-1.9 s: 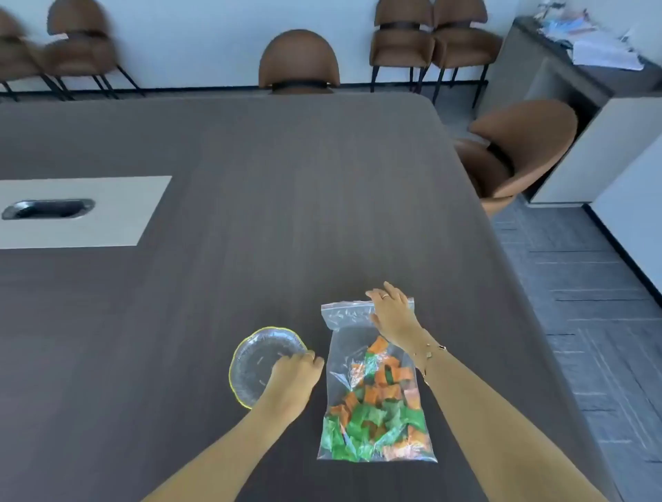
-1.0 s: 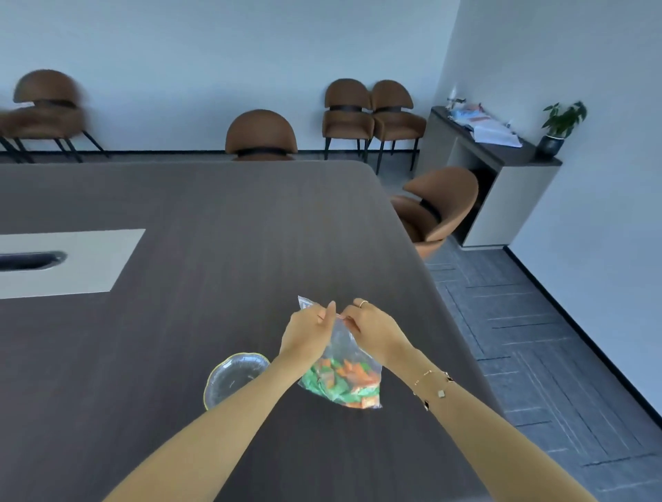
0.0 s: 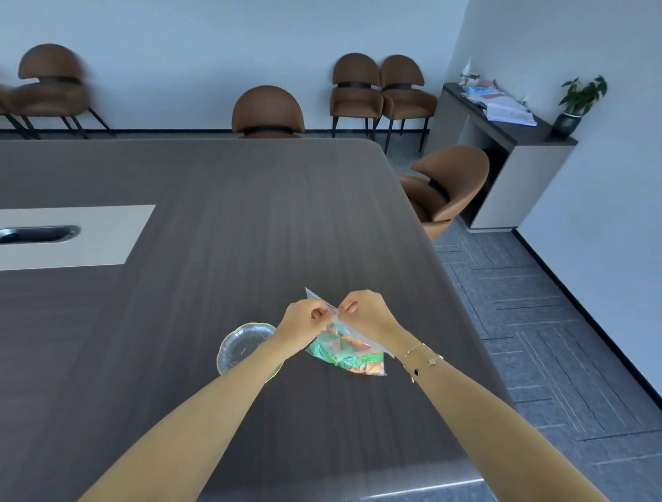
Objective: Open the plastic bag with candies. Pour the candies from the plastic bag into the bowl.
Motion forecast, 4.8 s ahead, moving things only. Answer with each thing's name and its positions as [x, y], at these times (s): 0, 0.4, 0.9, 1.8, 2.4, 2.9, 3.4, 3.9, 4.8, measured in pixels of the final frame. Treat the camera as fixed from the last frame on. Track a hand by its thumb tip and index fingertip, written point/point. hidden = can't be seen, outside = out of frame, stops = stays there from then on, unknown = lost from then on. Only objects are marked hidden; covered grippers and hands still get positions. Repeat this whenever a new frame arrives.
clear plastic zip bag: [344, 337] [343, 339] [340, 338] [335, 328] [319, 332] [282, 327] [236, 350] [238, 359] [233, 361]
orange and green candies: [346, 355] [347, 358] [345, 358] [338, 357] [324, 367] [286, 375] [255, 380] [249, 381] [241, 381]
left hand: [332, 313]/[329, 325] [320, 324]/[314, 332] [300, 334]/[293, 344] [303, 332]/[301, 346] [299, 398]/[282, 329] [274, 384]/[240, 328] [245, 371]/[241, 368] [238, 368]/[236, 373] [241, 381]/[243, 381]
right hand: [346, 312]/[342, 316] [341, 328]/[345, 328] [349, 339]/[355, 324] [335, 361]/[359, 328] [333, 321]/[330, 315] [289, 322]/[284, 333] [237, 327]/[250, 345] [243, 356]/[255, 369] [266, 359]/[277, 367]

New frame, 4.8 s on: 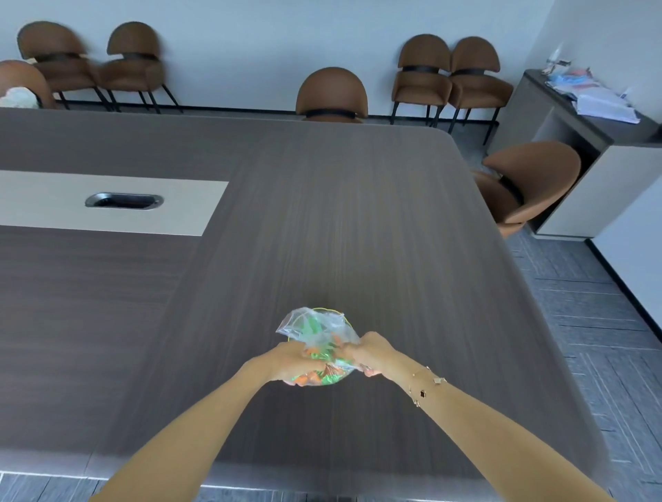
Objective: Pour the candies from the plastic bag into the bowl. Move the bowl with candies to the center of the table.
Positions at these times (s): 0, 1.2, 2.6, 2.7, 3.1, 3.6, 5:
clear plastic zip bag: [317, 345] [322, 333] [320, 314] [319, 312] [320, 296] [271, 259] [235, 340]
orange and green candies: [319, 364] [323, 346] stops
left hand: [324, 365]/[322, 365] [300, 324]/[293, 331] [292, 278]/[288, 283] [293, 273]/[290, 277] [290, 260]/[288, 257] [228, 292]/[241, 263] [211, 370]/[232, 324]
right hand: [346, 347]/[359, 357] [354, 329]/[352, 324] [356, 292]/[354, 300] [355, 287]/[354, 294] [357, 266]/[354, 273] [299, 268]/[294, 256] [243, 366]/[252, 327]

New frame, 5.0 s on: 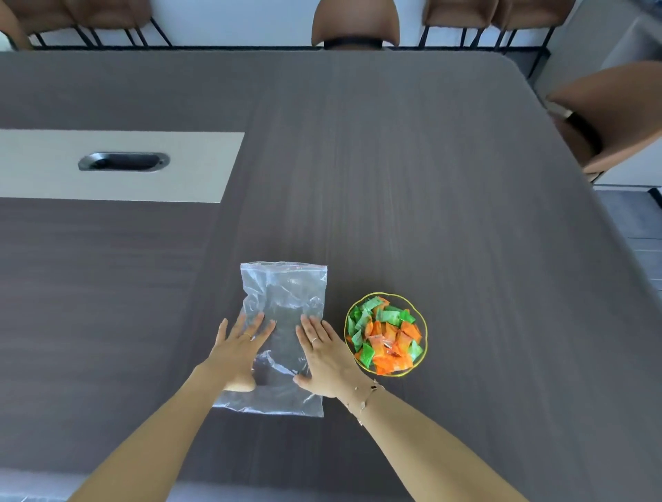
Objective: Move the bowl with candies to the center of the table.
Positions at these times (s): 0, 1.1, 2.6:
gold-rimmed glass bowl: [386, 334] [384, 334] [398, 153]
orange and green candies: [385, 335] [383, 336] [397, 158]
left hand: [253, 373]/[272, 317] [347, 333]/[346, 306] [374, 149]/[372, 138]
right hand: [292, 370]/[298, 320] [425, 330]/[423, 316] [430, 151]/[423, 149]

